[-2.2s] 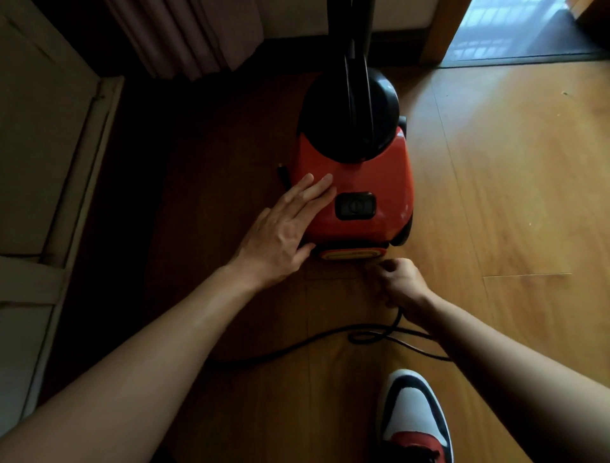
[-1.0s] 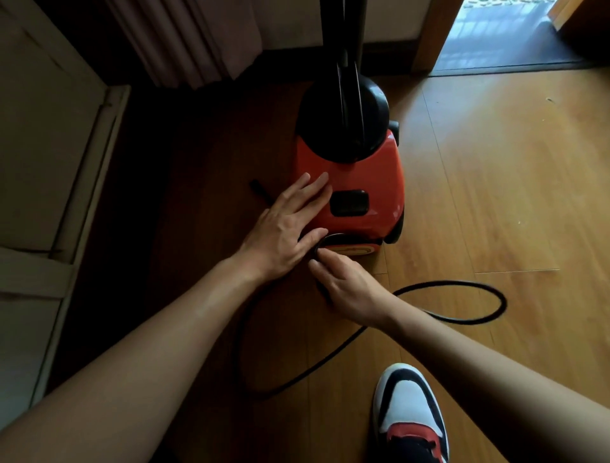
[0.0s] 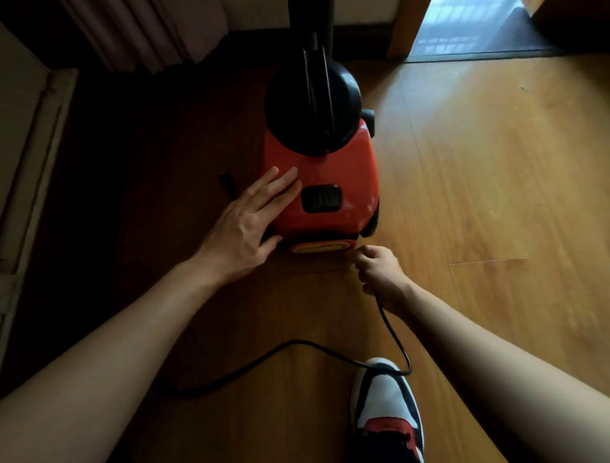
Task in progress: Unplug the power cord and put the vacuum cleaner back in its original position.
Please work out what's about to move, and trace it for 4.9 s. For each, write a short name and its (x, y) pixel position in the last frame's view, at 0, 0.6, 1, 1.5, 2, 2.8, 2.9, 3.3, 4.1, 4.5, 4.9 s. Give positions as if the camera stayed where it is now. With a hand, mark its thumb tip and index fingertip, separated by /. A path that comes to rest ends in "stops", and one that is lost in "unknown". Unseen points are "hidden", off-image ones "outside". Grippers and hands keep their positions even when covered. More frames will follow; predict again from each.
black power cord: (343, 359) (337, 357) (256, 315) (243, 318) (255, 301) (309, 358) (318, 366) (329, 415) (251, 412) (313, 379) (372, 339)
left hand: (280, 241)/(294, 179) (284, 242)/(295, 180) (260, 227)/(296, 179) (291, 233)/(296, 179) (283, 245)/(292, 179) (285, 241)/(297, 177) (283, 241)/(296, 177) (277, 230)/(297, 177) (288, 236)/(295, 177) (294, 238)/(296, 178) (292, 245)/(296, 181)
right hand: (351, 252)/(344, 262) (368, 237)/(359, 248) (301, 246)/(288, 240) (276, 245)/(258, 267) (300, 263)/(300, 281) (375, 234)/(368, 249) (383, 227)/(370, 243) (317, 223)/(305, 242) (282, 252)/(277, 274) (328, 260)/(324, 270) (370, 249)/(370, 258)

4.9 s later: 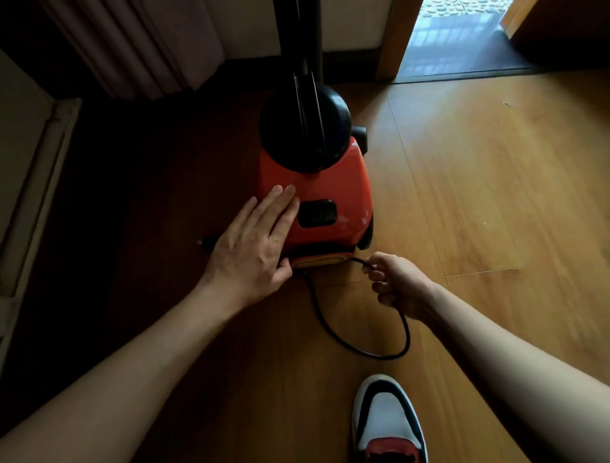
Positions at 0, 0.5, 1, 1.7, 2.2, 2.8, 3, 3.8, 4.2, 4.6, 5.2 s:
black power cord: (372, 355) (371, 336) (293, 248) (290, 255) (326, 275) (390, 263) (403, 261) (375, 257) (413, 280) (420, 298) (292, 252)
left hand: (288, 261)/(290, 199) (282, 262)/(294, 198) (277, 246)/(292, 195) (277, 259)/(287, 197) (276, 257)/(290, 199) (276, 257)/(290, 199) (277, 256)/(290, 199) (278, 256)/(290, 198) (278, 257)/(291, 198) (279, 258)/(291, 198) (285, 238)/(292, 198)
right hand: (367, 263)/(366, 272) (374, 235)/(366, 252) (271, 266)/(269, 289) (272, 273)/(269, 293) (328, 281)/(329, 288) (336, 286)/(349, 307) (346, 289)/(372, 309) (375, 249)/(379, 266) (403, 255)/(376, 261) (398, 238)/(380, 248) (271, 266)/(265, 268)

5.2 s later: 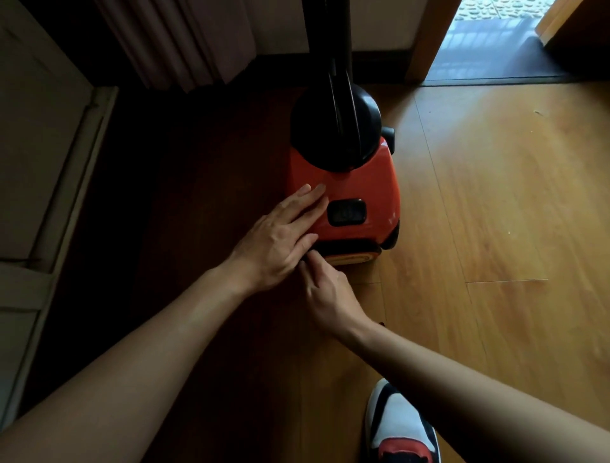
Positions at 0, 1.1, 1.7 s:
black power cord: (319, 248) (383, 253) (383, 270)
left hand: (314, 233)/(323, 195) (313, 264)/(319, 193) (322, 263)/(325, 195)
right hand: (298, 260)/(291, 262) (376, 263)/(377, 261) (378, 274)/(385, 263)

